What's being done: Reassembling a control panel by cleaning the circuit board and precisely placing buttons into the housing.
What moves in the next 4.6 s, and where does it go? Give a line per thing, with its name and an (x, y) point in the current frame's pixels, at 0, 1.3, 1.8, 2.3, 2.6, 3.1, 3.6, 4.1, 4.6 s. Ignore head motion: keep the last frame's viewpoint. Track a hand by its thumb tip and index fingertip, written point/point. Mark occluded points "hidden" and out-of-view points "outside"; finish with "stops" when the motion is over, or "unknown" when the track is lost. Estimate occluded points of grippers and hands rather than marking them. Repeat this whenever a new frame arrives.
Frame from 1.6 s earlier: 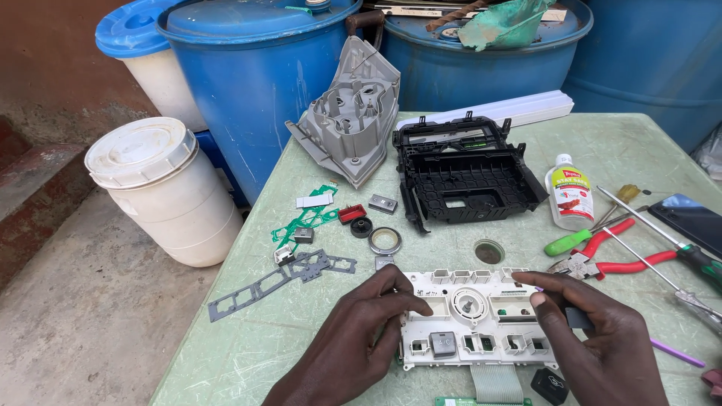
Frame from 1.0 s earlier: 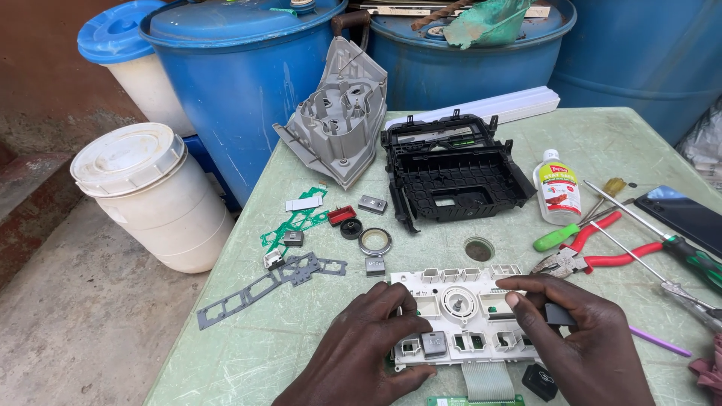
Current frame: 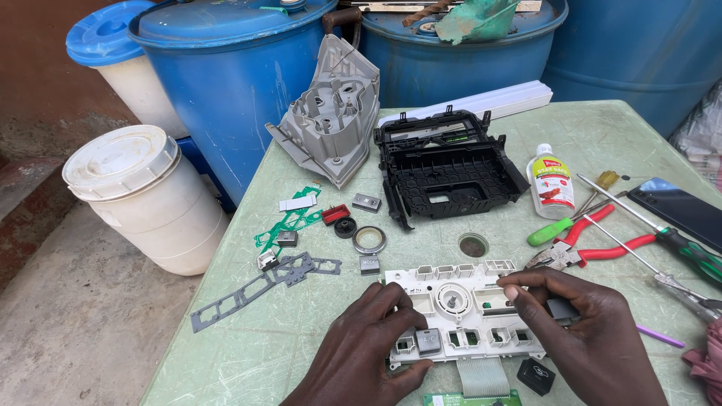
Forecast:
black OFF button: (562, 309) (580, 301) (611, 268) (615, 283) (618, 276) (614, 287) (613, 291) (614, 286) (597, 279)
left hand: (429, 364)/(426, 331) (358, 279)/(361, 251) (274, 264)/(276, 245) (276, 267)/(273, 243) (279, 264)/(272, 232) (281, 266)/(277, 240) (277, 267)/(273, 240) (279, 261)/(269, 230) (443, 380)/(437, 323)
right hand: (512, 293)/(501, 292) (529, 283)/(524, 280) (595, 276)/(585, 267) (604, 290)/(589, 267) (614, 290)/(595, 260) (598, 297)/(598, 270) (594, 301)/(591, 273) (595, 295)/(594, 276) (579, 289)/(578, 271)

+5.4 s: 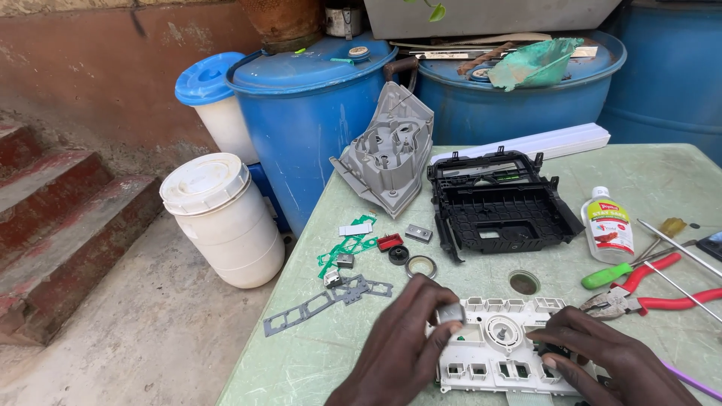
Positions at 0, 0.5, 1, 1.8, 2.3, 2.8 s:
white control panel housing: (504, 344) (509, 349) (503, 348) (498, 355) (488, 353) (495, 367)
grey square button: (450, 314) (377, 278) (372, 276) stops
left hand: (450, 320)/(449, 305) (392, 285)/(393, 260) outside outside/(472, 402) outside/(469, 396) outside/(467, 393)
right hand: (545, 363)/(524, 338) (628, 302)/(607, 288) (571, 318)/(562, 297) (558, 289)/(561, 329) (556, 308)/(553, 325) (611, 286)/(568, 332)

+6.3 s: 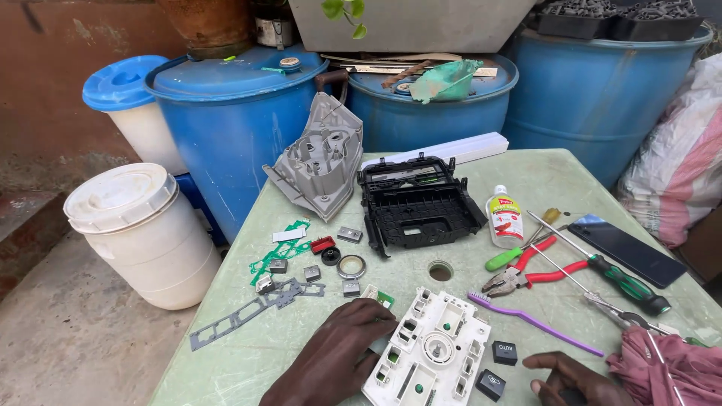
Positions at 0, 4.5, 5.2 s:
white control panel housing: (431, 352) (442, 337) (442, 337)
left hand: (382, 352)/(405, 331) (274, 290)/(259, 257) (298, 289)/(300, 262)
right hand: (537, 380)/(528, 354) (567, 338)/(546, 292) (565, 352)/(551, 337)

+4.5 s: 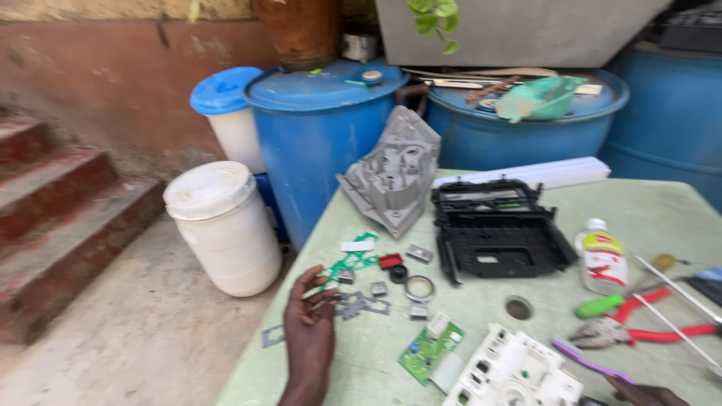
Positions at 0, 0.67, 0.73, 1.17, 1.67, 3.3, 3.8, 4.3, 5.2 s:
left hand: (332, 303)/(321, 268) (357, 307)/(362, 280) (366, 309)/(372, 283) (380, 322)/(396, 295) (376, 329)/(396, 296) unknown
right hand: outside/(635, 352) outside outside outside outside/(515, 400) (464, 267)/(462, 240) (436, 275)/(440, 268) (439, 269)/(441, 255) (395, 255)/(389, 254)

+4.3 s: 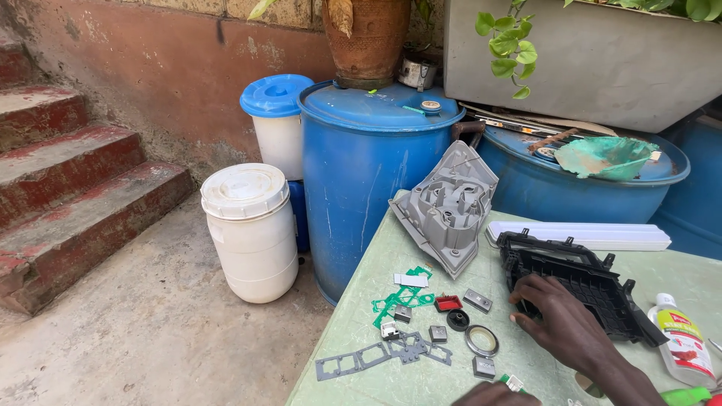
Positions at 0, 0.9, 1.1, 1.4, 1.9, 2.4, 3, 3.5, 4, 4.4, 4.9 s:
green circuit board: (511, 385) (511, 385) (511, 385) (511, 385) (511, 385) (511, 385) (511, 385) outside (561, 402) outside outside
red and black hazard button: (448, 303) (444, 304) (443, 304) (452, 289) (670, 394) outside outside outside outside outside outside
left hand: outside (416, 342)/(428, 327) (416, 344)/(428, 328) (422, 340)/(430, 326) (489, 374)/(491, 354) outside outside outside outside outside outside
right hand: (511, 321)/(512, 305) (457, 296)/(451, 293) (456, 297)/(454, 301) (465, 286)/(464, 285) outside/(692, 390) outside outside outside outside outside outside

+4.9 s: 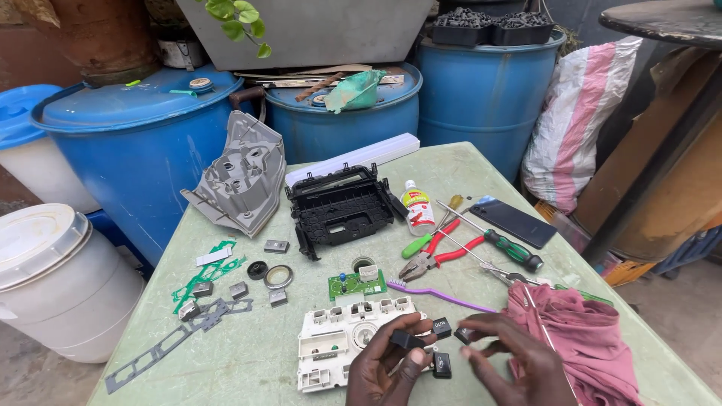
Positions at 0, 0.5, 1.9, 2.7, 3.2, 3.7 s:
red and black hazard button: (407, 341) (385, 370) outside outside hidden hidden
pink cloth: (581, 344) (581, 344) (581, 344) outside outside outside
thin red-handled screwdriver: (544, 329) (528, 270) (481, 367) stops
left hand: (421, 349)/(417, 317) (382, 361)/(394, 335) outside outside outside outside
right hand: (472, 354)/(465, 330) (538, 303)/(536, 288) outside/(563, 361) outside outside/(395, 403) outside/(399, 400)

